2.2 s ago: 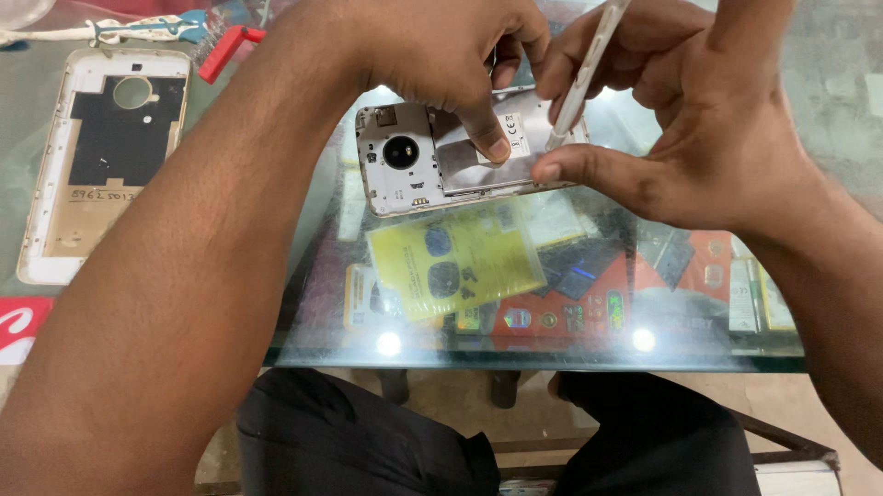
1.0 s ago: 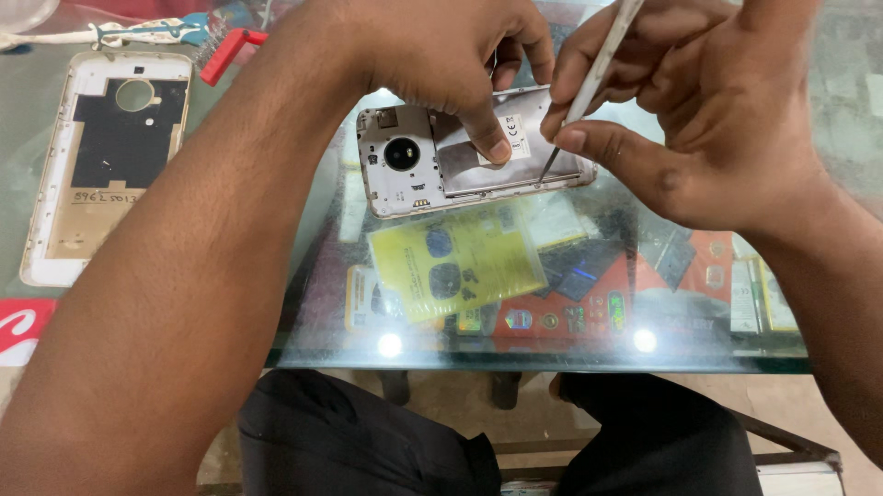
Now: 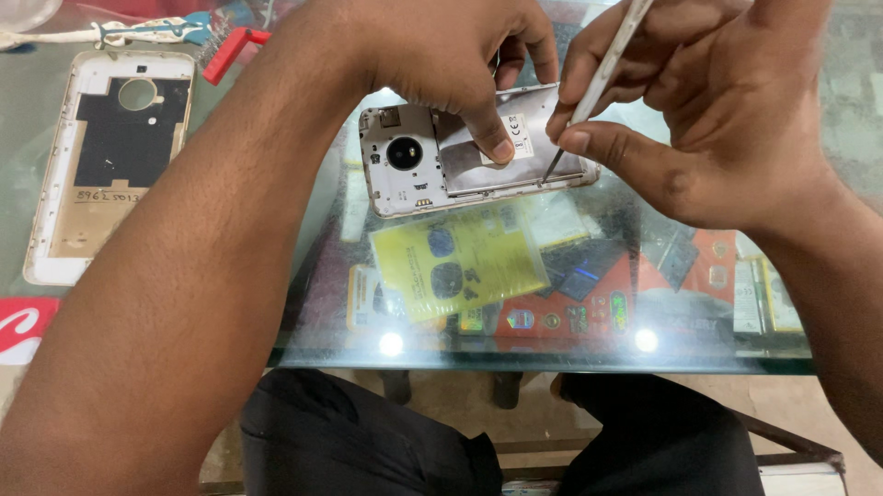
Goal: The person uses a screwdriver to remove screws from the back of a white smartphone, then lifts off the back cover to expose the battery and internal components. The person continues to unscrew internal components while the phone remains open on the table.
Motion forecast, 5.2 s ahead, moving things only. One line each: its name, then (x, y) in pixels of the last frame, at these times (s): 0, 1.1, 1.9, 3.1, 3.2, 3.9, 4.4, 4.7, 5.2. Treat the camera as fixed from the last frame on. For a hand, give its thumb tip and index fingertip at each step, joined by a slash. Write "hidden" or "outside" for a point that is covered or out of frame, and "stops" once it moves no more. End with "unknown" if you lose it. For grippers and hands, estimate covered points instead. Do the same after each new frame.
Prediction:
white precision screwdriver: (596, 83) (643, 37) (677, 12) (561, 89) (561, 90) (554, 93) stops
white smartphone with exposed battery: (477, 152) (477, 152) (504, 140) (506, 145) stops
left hand: (501, 167)/(530, 83) (547, 156)/(533, 124) (128, 141)/(111, 105) (487, 190)/(523, 87) (488, 190)/(524, 86) (486, 195)/(516, 103) (490, 193)/(529, 94) (488, 190)/(521, 102) (489, 191)/(532, 86)
right hand: (573, 127)/outside (628, 56)/(641, 27) (667, 26)/(670, 25) (546, 133)/outside (547, 133)/outside (552, 145)/outside (545, 150)/outside (541, 146)/outside (538, 156)/outside

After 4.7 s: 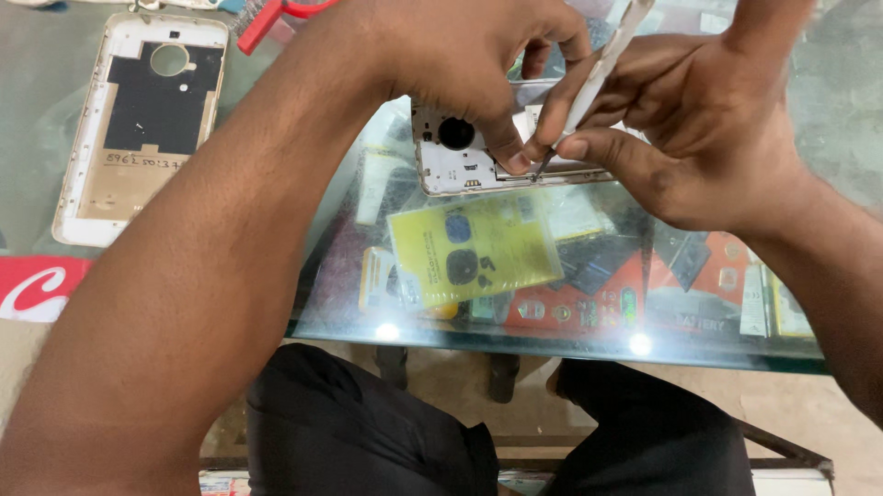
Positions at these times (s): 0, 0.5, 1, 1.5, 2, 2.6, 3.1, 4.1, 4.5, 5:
white precision screwdriver: (590, 85) (588, 86) (646, 74) (585, 152) (585, 154) (568, 170) (561, 173) (655, 44) (645, 15) (583, 69)
white smartphone with exposed battery: (530, 136) (530, 138) (532, 136) (547, 133) (550, 135) (553, 133) (556, 136) (556, 132) (521, 122) (517, 124)
left hand: (510, 178)/(548, 92) (510, 180)/(560, 77) (513, 178)/(565, 73) (522, 177)/(574, 73) (537, 179)/(586, 85) (536, 175)/(584, 76) (545, 177)/(588, 88) (548, 170)/(587, 83) (508, 158)/(536, 60) (515, 160)/(533, 62)
right hand: (569, 135)/outside (565, 145)/outside (612, 106)/(634, 52) (619, 153)/(692, 153) (664, 139)/(688, 140) (695, 133)/(742, 126) (647, 115)/(675, 107) (681, 111)/(634, 83) (690, 24)/(669, 15) (605, 45)/(622, 28)

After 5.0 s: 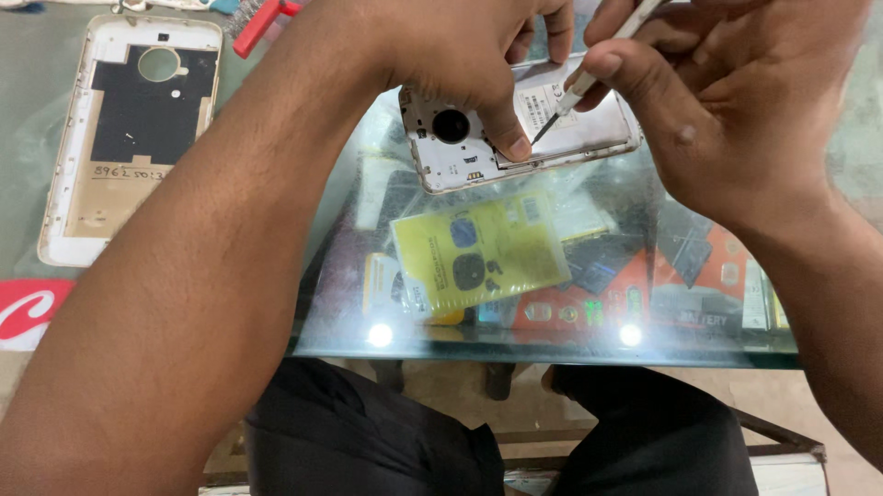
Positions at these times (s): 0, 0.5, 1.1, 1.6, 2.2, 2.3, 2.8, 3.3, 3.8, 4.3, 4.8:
white precision screwdriver: (596, 69) (596, 85) (594, 77) (589, 72) (591, 71) (592, 69) (594, 72) (622, 52) stops
white smartphone with exposed battery: (519, 124) (519, 123) (519, 124) (518, 124) (519, 124) (518, 123) (519, 124) (519, 124) (537, 124) (554, 120) (543, 113)
left hand: (522, 162)/(537, 61) (512, 165)/(543, 60) (519, 164)/(535, 67) (520, 161)/(523, 70) (517, 159)/(494, 86) (515, 160)/(496, 89) (515, 162)/(523, 72) (519, 162)/(547, 63) (505, 170)/(513, 142) (494, 137)/(510, 132) (491, 142)/(505, 130)
right hand: (620, 45)/(636, 26) (625, 66)/(639, 21) (587, 115)/outside (570, 117)/(613, 36) (561, 122)/(617, 13) (557, 133)/(635, 9) (565, 120)/(641, 2) (612, 73)/(652, 44) (655, 34)/(682, 30) (657, 34)/(673, 32) (654, 29)/(660, 29)

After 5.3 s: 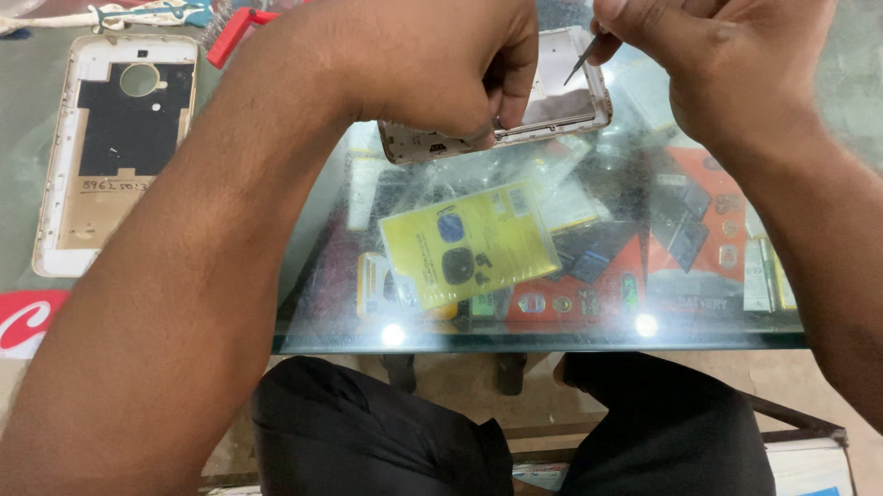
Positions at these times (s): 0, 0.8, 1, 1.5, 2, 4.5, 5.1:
white precision screwdriver: (593, 44) (590, 46) (589, 46) (591, 46) (590, 48) (613, 45) outside
white smartphone with exposed battery: (508, 105) (532, 107) (533, 108) (528, 107) (530, 110) (517, 91) (501, 104)
left hand: (465, 134)/(489, 117) (461, 126)/(486, 132) (466, 121)/(484, 132) (464, 135)/(483, 127) (464, 128)/(474, 128) (201, 108)/(183, 74) (562, 162)/(566, 49)
right hand: (623, 13)/(621, 15) (619, 16)/(612, 18) (620, 16)/(613, 18) (622, 18)/(620, 20) (620, 16)/(619, 17) outside outside

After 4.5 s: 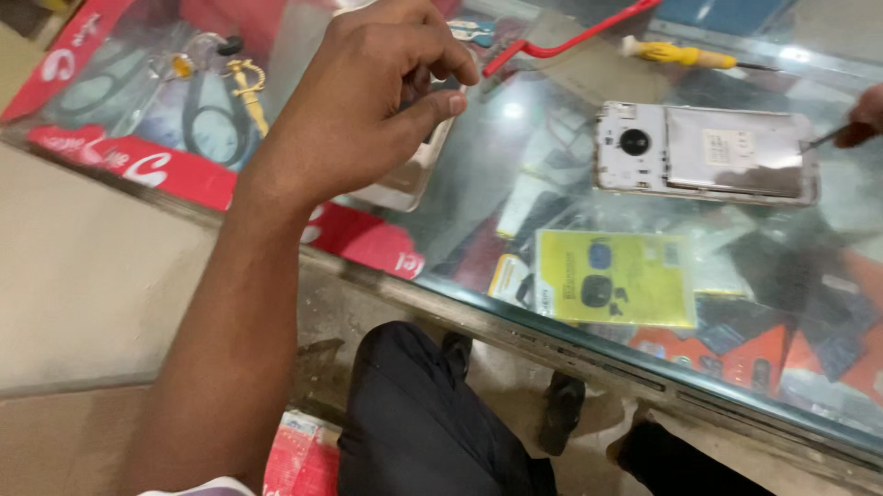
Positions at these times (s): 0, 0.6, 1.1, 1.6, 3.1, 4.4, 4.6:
white precision screwdriver: (828, 138) outside outside (876, 94) (853, 99) (856, 89) (856, 90)
white smartphone with exposed battery: (705, 154) (683, 162) (667, 155) (651, 171) (632, 165) stops
left hand: (472, 101)/(474, 74) (750, 226)/(788, 130) (705, 199)/(741, 124) (674, 209)/(728, 129) (644, 198)/(695, 116) (650, 200)/(708, 118) (650, 203)/(712, 115)
right hand: (816, 90)/(833, 90) outside outside (821, 99)/outside (800, 122)/(858, 86) (777, 126)/(862, 52) (795, 129)/(832, 78)

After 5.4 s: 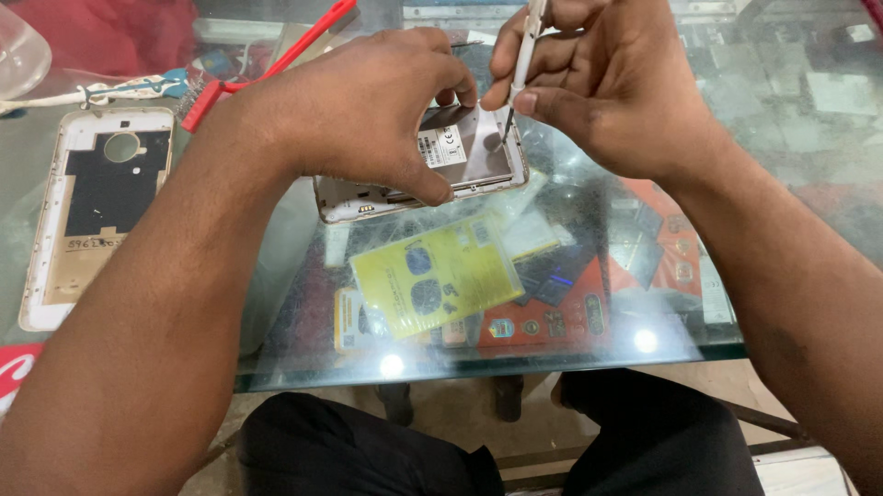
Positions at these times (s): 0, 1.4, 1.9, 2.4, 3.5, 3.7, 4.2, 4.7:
left hand: (434, 199)/(456, 100) (427, 196)/(450, 105) (438, 204)/(457, 110) (437, 206)/(454, 113) stops
right hand: (497, 93)/outside (504, 91)/(514, 23) (496, 102)/(511, 32) (496, 89)/(509, 35) (517, 77)/(525, 28) (515, 79)/(523, 34) (519, 78)/(524, 31) (516, 82)/(524, 45)

